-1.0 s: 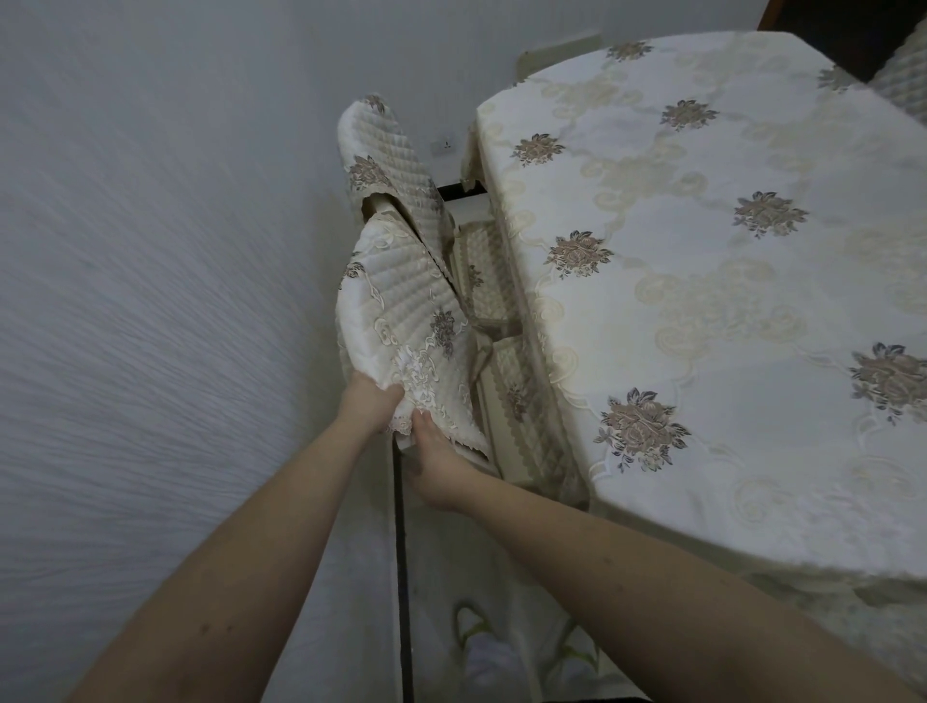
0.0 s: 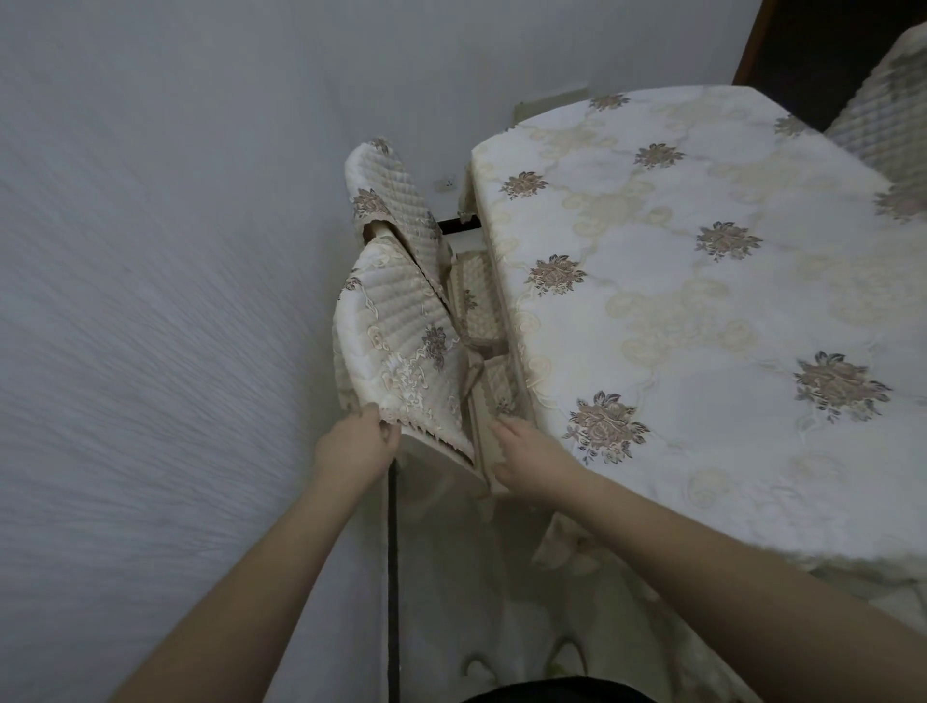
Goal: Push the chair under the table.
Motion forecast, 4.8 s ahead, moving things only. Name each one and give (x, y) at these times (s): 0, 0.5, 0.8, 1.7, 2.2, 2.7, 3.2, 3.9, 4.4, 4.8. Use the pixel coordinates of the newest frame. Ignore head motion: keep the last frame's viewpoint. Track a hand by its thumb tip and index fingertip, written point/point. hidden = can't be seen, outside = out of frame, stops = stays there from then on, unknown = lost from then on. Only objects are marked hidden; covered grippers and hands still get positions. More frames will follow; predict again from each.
left hand: (394, 423)/(374, 420) (495, 454)/(483, 404) (625, 552)/(622, 484) outside outside outside outside outside outside outside
right hand: (491, 458)/(489, 412) (572, 524)/(569, 469) (676, 632)/(694, 558) unknown

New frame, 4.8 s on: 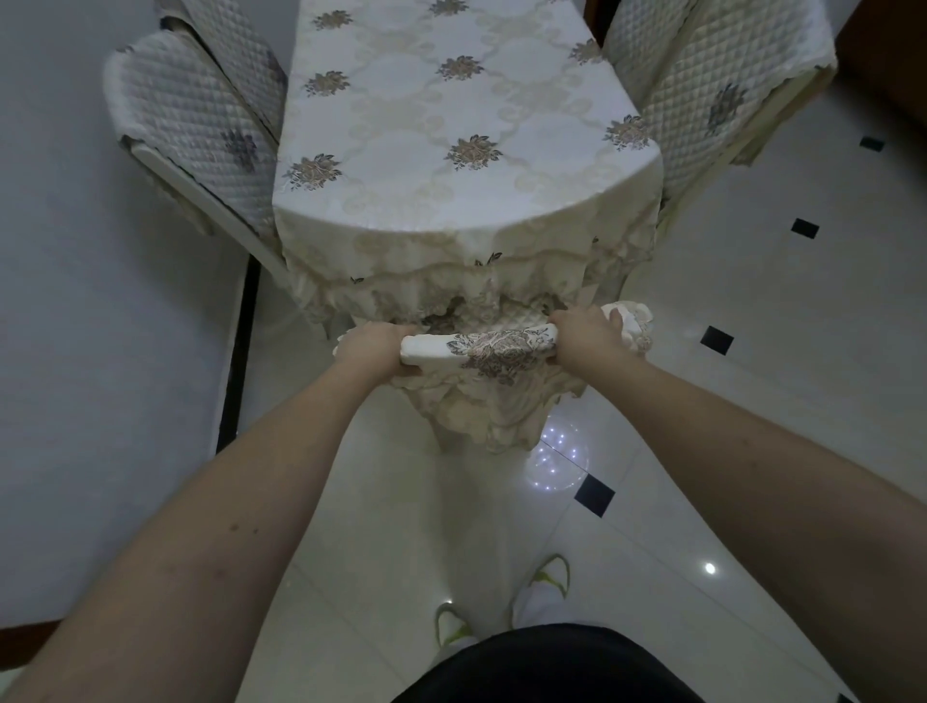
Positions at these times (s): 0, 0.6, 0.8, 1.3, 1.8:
left hand: (418, 370)/(411, 348) (416, 373)/(404, 351) (415, 367)/(405, 345) (419, 368)/(407, 340) (452, 429)/(448, 345)
right hand: (552, 353)/(550, 330) (548, 356)/(545, 332) (547, 351)/(542, 327) (543, 347)/(545, 317) (568, 390)/(540, 329)

